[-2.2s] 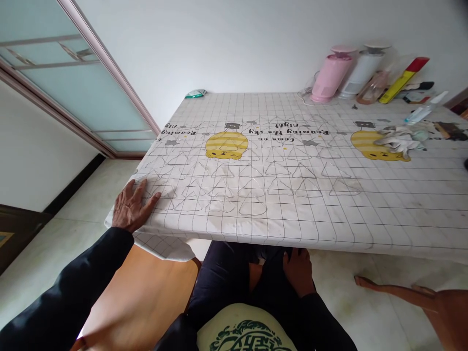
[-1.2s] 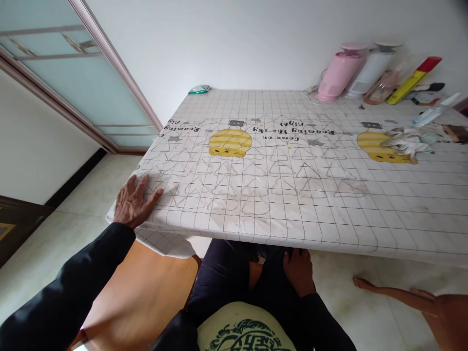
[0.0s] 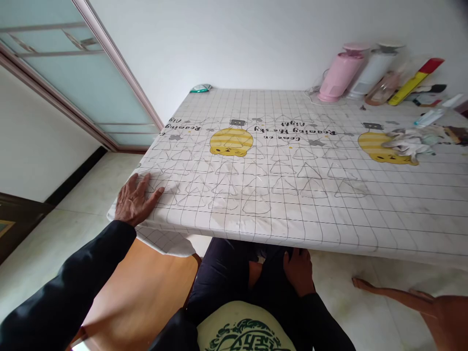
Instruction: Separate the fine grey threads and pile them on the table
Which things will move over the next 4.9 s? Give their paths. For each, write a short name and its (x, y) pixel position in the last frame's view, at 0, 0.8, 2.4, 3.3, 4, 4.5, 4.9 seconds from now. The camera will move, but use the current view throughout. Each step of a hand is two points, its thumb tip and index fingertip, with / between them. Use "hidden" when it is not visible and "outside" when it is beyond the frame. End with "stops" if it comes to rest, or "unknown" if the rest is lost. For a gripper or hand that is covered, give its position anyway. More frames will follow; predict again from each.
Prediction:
tangle of fine grey threads: (272, 177) (276, 182) (312, 176) (312, 176) (315, 178) (312, 172) (312, 172)
left hand: (160, 188)/(148, 175) (206, 185)/(187, 171) (244, 145)/(230, 133) (226, 141)/(212, 134) (306, 160)/(296, 146) (249, 129)/(239, 126) (254, 123)/(241, 121)

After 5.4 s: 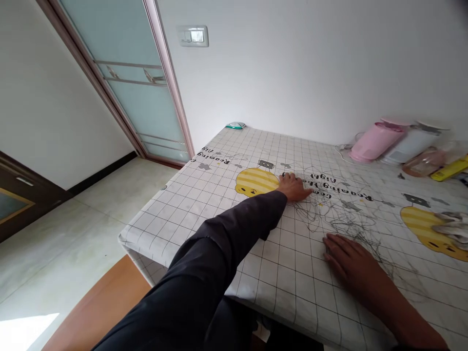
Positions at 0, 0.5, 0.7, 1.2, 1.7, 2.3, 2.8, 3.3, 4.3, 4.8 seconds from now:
tangle of fine grey threads: (352, 232) (363, 245) stops
fine grey thread: hidden hidden hidden (250, 181) (267, 197) (267, 194) (267, 194) (269, 188) (285, 189) (277, 194)
left hand: (319, 189)/(300, 183) (268, 178)/(267, 171) (247, 169)/(243, 159) (251, 179)/(251, 169) (269, 202)/(269, 179) (264, 188)/(261, 180) (262, 186)/(263, 188) (259, 177)/(263, 179) (279, 172)/(282, 177) (270, 178)/(270, 184)
right hand: (327, 257)/(321, 241) (297, 225)/(291, 227) (272, 214)/(270, 223) (268, 208)/(264, 212) (277, 203)/(276, 201) (276, 207)/(273, 205) (273, 207)/(270, 202) (279, 203)/(272, 202) (307, 191)/(300, 200) (284, 205)/(288, 212)

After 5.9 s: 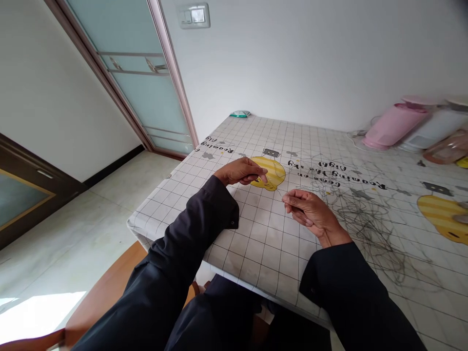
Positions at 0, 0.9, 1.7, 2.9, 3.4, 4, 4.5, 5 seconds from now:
fine grey thread: (274, 187) (289, 168) (281, 174) (293, 174) (295, 174) (287, 174) (285, 176) (283, 178)
left hand: (270, 173)/(266, 181) (274, 164)/(281, 151) (262, 165)/(269, 166) (282, 164)/(287, 159) (282, 165)/(286, 170) (274, 174)/(285, 164) (274, 176)/(283, 169) (279, 178)/(283, 171)
right hand: (282, 197)/(287, 203) (300, 182)/(298, 185) (291, 188)/(293, 195) (294, 180)/(289, 184) (305, 177)/(300, 180) (295, 185)/(290, 186) (293, 186)/(288, 188) (286, 194)/(280, 186)

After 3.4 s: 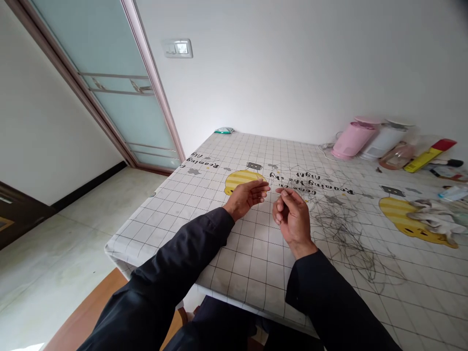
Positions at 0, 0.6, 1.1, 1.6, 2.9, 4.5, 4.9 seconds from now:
fine grey thread: (273, 187) (267, 187) (266, 189) (265, 191) (261, 192) hidden hidden
left hand: (262, 180)/(266, 183) (257, 187)/(265, 178) (257, 189)/(264, 182) (261, 191)/(264, 184) (252, 193)/(256, 190) (228, 202)/(231, 204) (227, 201)/(230, 204)
right hand: (281, 190)/(278, 192) (273, 197)/(270, 198) (272, 198)/(268, 200) (268, 205)/(263, 198) (268, 203)/(264, 202) (208, 156)/(209, 160) (206, 155)/(206, 158)

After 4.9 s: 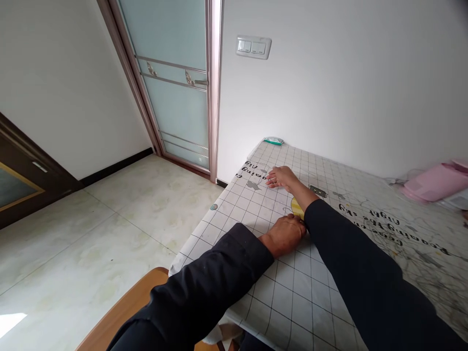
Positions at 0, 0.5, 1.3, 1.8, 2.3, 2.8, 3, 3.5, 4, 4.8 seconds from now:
fine grey thread: (267, 179) (333, 221) (329, 233) (346, 227) (358, 230) (366, 234) (364, 226) (357, 226) (342, 224) (331, 231)
left hand: (298, 231)/(299, 234) (300, 225)/(297, 226) (290, 213)/(290, 212) (334, 221)/(334, 220) (361, 230)/(346, 221) (384, 247)/(373, 240) (375, 236)/(365, 229) (350, 218)/(341, 212) (338, 213)/(331, 211) (320, 222)/(318, 220)
right hand: (270, 169)/(269, 172) (341, 208)/(334, 214) (333, 234)/(337, 244) (364, 227)/(354, 232) (385, 228)/(356, 234) (378, 231)/(357, 234) (380, 229)/(358, 235) (368, 241)/(355, 245) (350, 234)/(343, 242) (341, 248)/(357, 264)

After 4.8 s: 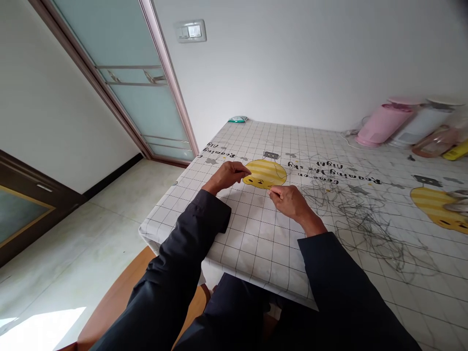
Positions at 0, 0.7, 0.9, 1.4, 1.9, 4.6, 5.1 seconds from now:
fine grey thread: (260, 180) (265, 171) (266, 168) (261, 174) (257, 176) hidden hidden
fine grey thread: hidden hidden hidden hidden hidden (286, 166) (273, 176)
left hand: (250, 175)/(251, 175) (229, 140)/(248, 157) (244, 153)/(251, 154) (249, 167)/(255, 158) (242, 168)/(251, 164) (229, 175)/(228, 175) (229, 174)/(228, 172)
right hand: (269, 192)/(280, 201) (277, 178)/(271, 185) (280, 176)/(273, 183) (270, 183)/(267, 191) (268, 186)/(266, 194) (289, 164)/(290, 164) (278, 176)/(277, 176)

